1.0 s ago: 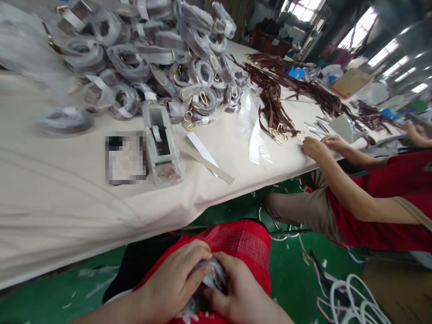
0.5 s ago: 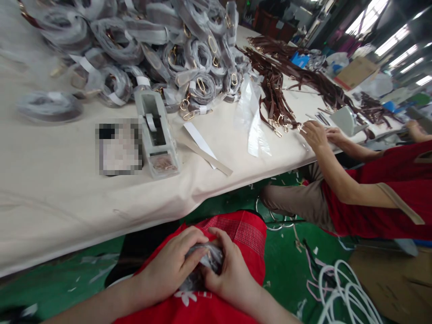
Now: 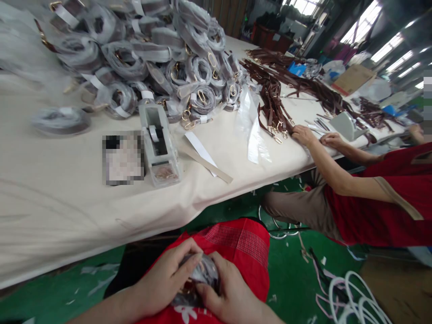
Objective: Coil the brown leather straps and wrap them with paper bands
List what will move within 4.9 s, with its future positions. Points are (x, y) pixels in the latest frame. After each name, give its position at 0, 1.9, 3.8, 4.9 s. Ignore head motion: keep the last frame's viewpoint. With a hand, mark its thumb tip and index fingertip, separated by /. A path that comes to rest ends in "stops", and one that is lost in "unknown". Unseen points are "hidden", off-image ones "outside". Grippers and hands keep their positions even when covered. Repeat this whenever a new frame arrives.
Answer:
coiled strap in plastic sleeve: (196, 280) hidden (187, 263) (192, 259)
paper band: (209, 166) (205, 162) (199, 234) (198, 225)
right hand: (204, 288)/(202, 274) (216, 164)/(212, 161) (199, 231)/(204, 235) (196, 224)/(197, 238)

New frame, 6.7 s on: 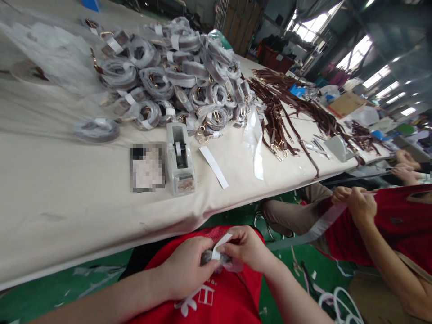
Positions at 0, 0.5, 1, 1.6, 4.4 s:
coiled strap in plastic sleeve: (217, 259) (217, 260) (210, 257) (192, 262) (194, 248)
paper band: (220, 248) (218, 248) hidden hidden (194, 254)
left hand: (216, 263)/(221, 264) (216, 266)/(219, 265) (215, 253)/(223, 246) (204, 235)/(208, 234) (199, 240)/(202, 234)
right hand: (217, 250)/(216, 254) (217, 252)/(216, 252) (218, 246)/(211, 248) (201, 255)/(193, 241) (187, 189)/(191, 197)

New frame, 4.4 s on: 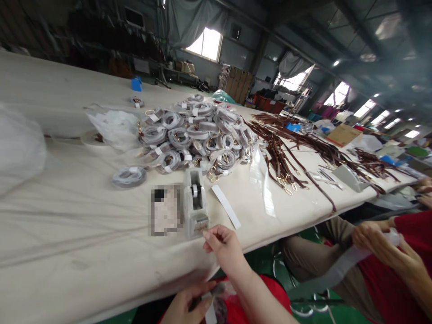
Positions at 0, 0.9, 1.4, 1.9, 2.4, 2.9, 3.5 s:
coiled strap in plastic sleeve: (211, 302) (213, 280) (213, 279) (215, 285) (224, 300) stops
paper band: (210, 310) (213, 277) (213, 272) (212, 274) (223, 287) (219, 288) (219, 300)
left hand: (216, 291)/(217, 283) (217, 272)/(216, 256) (220, 270)/(214, 253) (221, 269)/(216, 253) (231, 290)/(230, 270) (218, 296)/(228, 281) (214, 280)/(221, 270)
right hand: (204, 230)/(207, 237) (221, 285)/(222, 304) (219, 290)/(215, 298) (234, 284)/(234, 272) (232, 309)/(223, 278) (233, 316)/(226, 290) (230, 298)/(222, 294)

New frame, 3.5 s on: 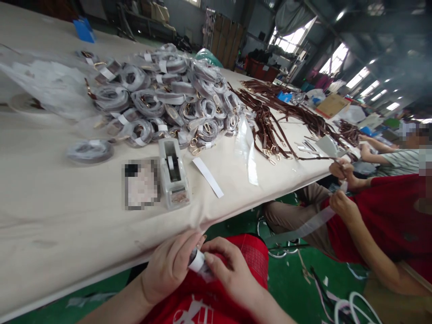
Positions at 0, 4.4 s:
left hand: (192, 245)/(199, 237) (218, 226)/(215, 237)
right hand: (206, 259)/(200, 256) (217, 246)/(216, 248)

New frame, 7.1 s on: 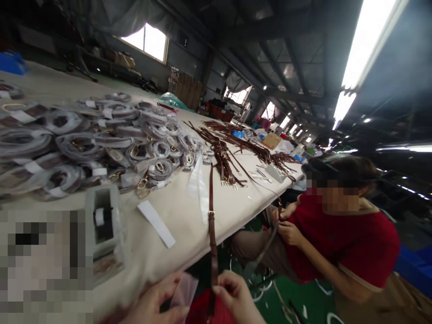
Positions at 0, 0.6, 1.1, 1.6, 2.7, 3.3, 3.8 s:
clear plastic sleeve: (184, 295) outside hidden hidden outside outside (161, 322)
brown leather strap with buckle: (213, 236) (190, 257) (198, 262) (226, 245) (249, 249) (244, 250) (218, 252)
left hand: (194, 311)/(186, 315) outside unknown
right hand: (215, 287)/(219, 294) (174, 316)/(170, 312) (188, 293)/(184, 288) (202, 300)/(195, 295) (239, 284)/(230, 276) (235, 272)/(227, 270) (212, 268)/(197, 263)

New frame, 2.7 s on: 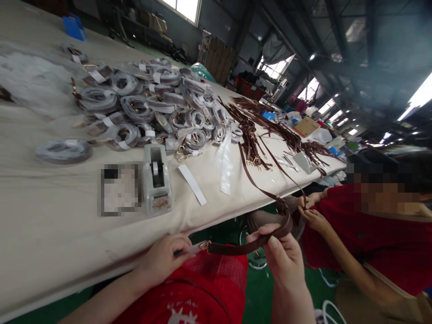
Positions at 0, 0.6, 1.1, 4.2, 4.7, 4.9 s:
clear plastic sleeve: (190, 251) (203, 268) (200, 248) hidden hidden hidden
brown leather strap with buckle: (282, 216) (274, 217) (246, 214) (248, 192) (238, 207) (235, 212)
left hand: (194, 254)/(194, 258) (209, 260)/(199, 282) (200, 242)/(196, 259) unknown
right hand: (269, 239)/(261, 232) (264, 231)/(256, 228) (240, 225)/(226, 219) (334, 202)/(309, 200) unknown

